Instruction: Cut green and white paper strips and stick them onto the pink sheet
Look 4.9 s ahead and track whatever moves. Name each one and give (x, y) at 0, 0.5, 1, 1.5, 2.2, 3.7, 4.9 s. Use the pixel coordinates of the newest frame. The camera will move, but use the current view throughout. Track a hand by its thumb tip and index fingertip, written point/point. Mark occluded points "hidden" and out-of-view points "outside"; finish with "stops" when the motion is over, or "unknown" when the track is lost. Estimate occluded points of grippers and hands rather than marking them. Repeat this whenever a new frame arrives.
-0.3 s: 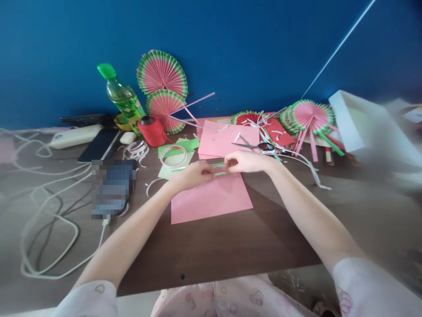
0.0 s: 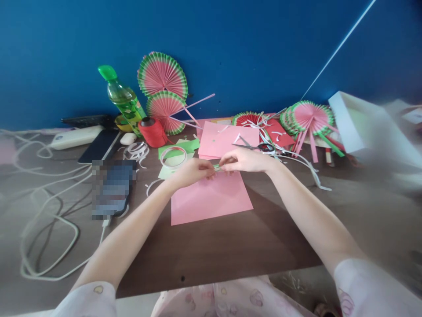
green paper strip with white tape: (216, 167) (214, 159) (212, 156) (212, 157) (212, 158) (198, 174) (205, 161)
left hand: (214, 172)/(214, 176) (210, 166)/(211, 170) (210, 160)/(216, 163) (209, 163)/(214, 168) (211, 161)/(216, 163) (212, 160)/(217, 166) (212, 161)/(218, 158)
right hand: (223, 170)/(221, 170) (222, 152)/(218, 151) (215, 157)/(210, 162) (214, 159)/(212, 165) (218, 156)/(213, 159) (214, 153)/(211, 148) (217, 151)/(208, 151)

